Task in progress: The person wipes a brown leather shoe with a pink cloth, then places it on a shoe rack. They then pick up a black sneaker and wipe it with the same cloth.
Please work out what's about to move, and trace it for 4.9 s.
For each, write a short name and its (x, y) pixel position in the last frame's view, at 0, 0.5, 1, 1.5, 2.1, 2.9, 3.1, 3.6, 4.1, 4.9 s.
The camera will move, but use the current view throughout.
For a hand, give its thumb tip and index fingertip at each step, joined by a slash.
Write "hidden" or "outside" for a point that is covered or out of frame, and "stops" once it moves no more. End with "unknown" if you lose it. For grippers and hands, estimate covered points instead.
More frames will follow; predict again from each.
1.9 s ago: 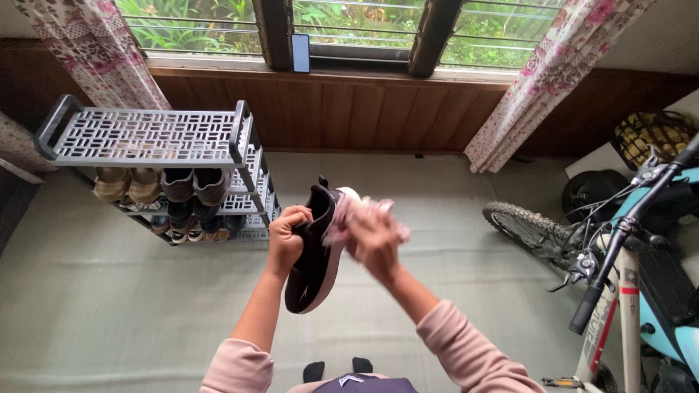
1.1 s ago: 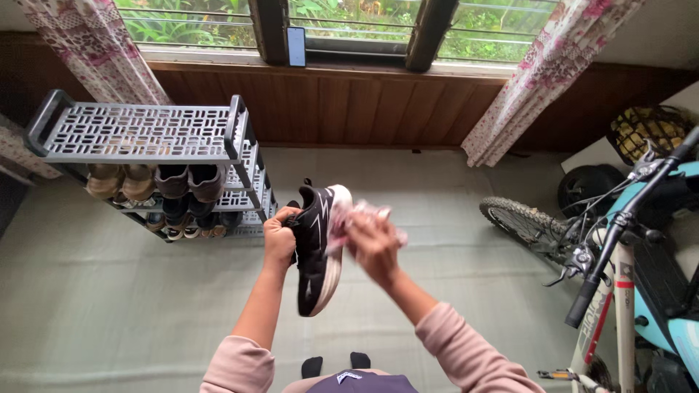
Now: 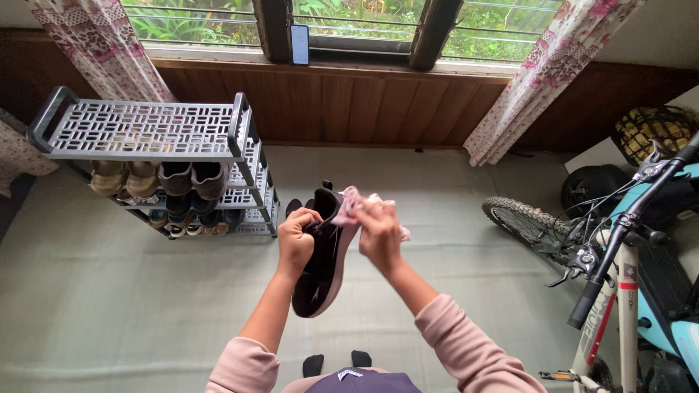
black sneaker with white sole: (322, 251) (331, 246) (315, 243) (307, 247) (316, 255) (318, 246) (324, 247) (337, 242) (332, 247) (324, 246)
pink patterned cloth: (360, 211) (366, 221) (364, 227) (358, 232) (354, 231) (345, 261) (352, 261) (374, 245) (349, 237) (357, 237)
left hand: (306, 235)/(317, 225) (318, 243)/(327, 239) (306, 240)/(308, 242) (308, 249)/(312, 251) (289, 243)/(294, 240) (290, 233)/(294, 227) (298, 240)/(300, 230) (329, 239)/(319, 227) (326, 241)/(320, 230) (326, 234)/(317, 234)
right hand: (363, 224)/(352, 214) (368, 215)/(359, 205) (366, 228)/(354, 215) (364, 229)/(348, 216) (365, 238)/(354, 220) (352, 271)/(343, 257) (335, 282)/(357, 250) (358, 260)/(364, 233) (361, 248)/(350, 233) (359, 251)/(345, 237)

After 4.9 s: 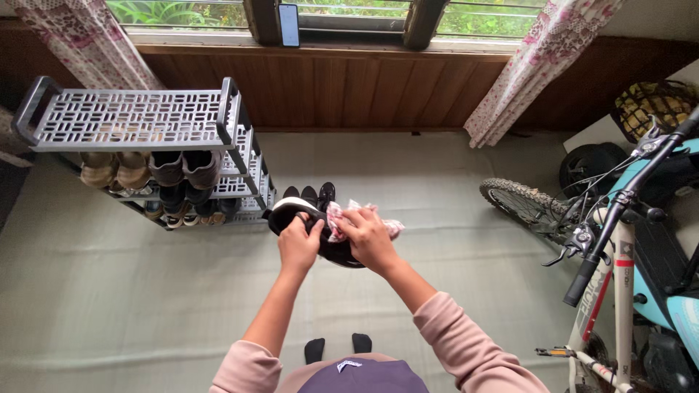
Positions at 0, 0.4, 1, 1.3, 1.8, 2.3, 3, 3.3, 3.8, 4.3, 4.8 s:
black sneaker with white sole: (319, 231) (322, 226) (330, 231) (335, 232) (337, 217) (337, 210) (332, 232) (326, 234) (325, 235) (325, 236) (320, 240)
pink patterned cloth: (352, 222) (362, 218) (373, 206) (361, 213) (357, 209) (357, 237) (363, 221) (370, 210) (365, 220) (372, 216) (360, 220)
left hand: (320, 219)/(311, 220) (313, 218)/(304, 221) (305, 230)/(308, 232) (308, 231)/(314, 234) (312, 225)/(321, 225) (314, 226)/(326, 219) (315, 235)/(316, 236) (318, 234)/(314, 238) (318, 233)/(313, 236) (318, 235)/(314, 238) (315, 236)/(310, 241)
right hand: (354, 236)/(339, 222) (359, 229)/(350, 216) (370, 226)/(362, 209) (363, 230)/(351, 214) (362, 235)/(356, 214) (362, 251)/(353, 237) (364, 232)/(351, 219) (364, 226)/(350, 214) (363, 230)/(351, 218) (368, 229)/(359, 216) (356, 229)/(344, 220)

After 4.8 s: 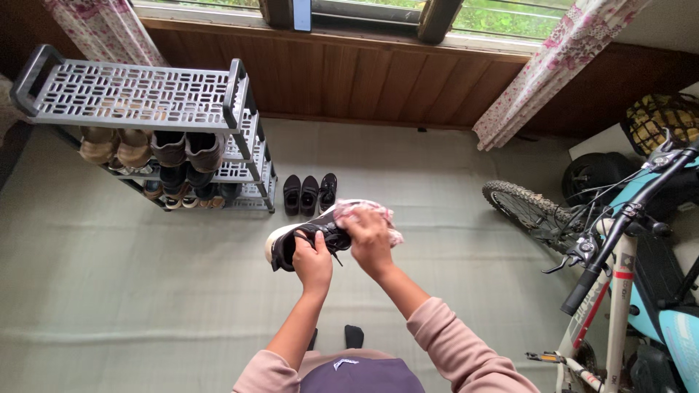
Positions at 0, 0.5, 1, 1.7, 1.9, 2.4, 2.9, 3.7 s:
black sneaker with white sole: (323, 235) (323, 232) (324, 231) (323, 228) (331, 229) (334, 229) (318, 214) (295, 221)
pink patterned cloth: (366, 217) (371, 210) (367, 215) (374, 220) (397, 202) (373, 222) (340, 254) (331, 247)
left hand: (319, 231)/(314, 235) (321, 230)/(313, 234) (320, 225)/(314, 229) (311, 226)/(306, 230) (310, 228)/(306, 233) (303, 233)/(306, 233) (289, 222)/(297, 219) (297, 264)/(285, 263)
right hand: (361, 226)/(349, 216) (365, 220)/(355, 208) (370, 225)/(357, 214) (371, 230)/(364, 216) (400, 212)/(393, 193) (378, 218)/(375, 203) (333, 219)/(330, 218) (314, 208)/(315, 217)

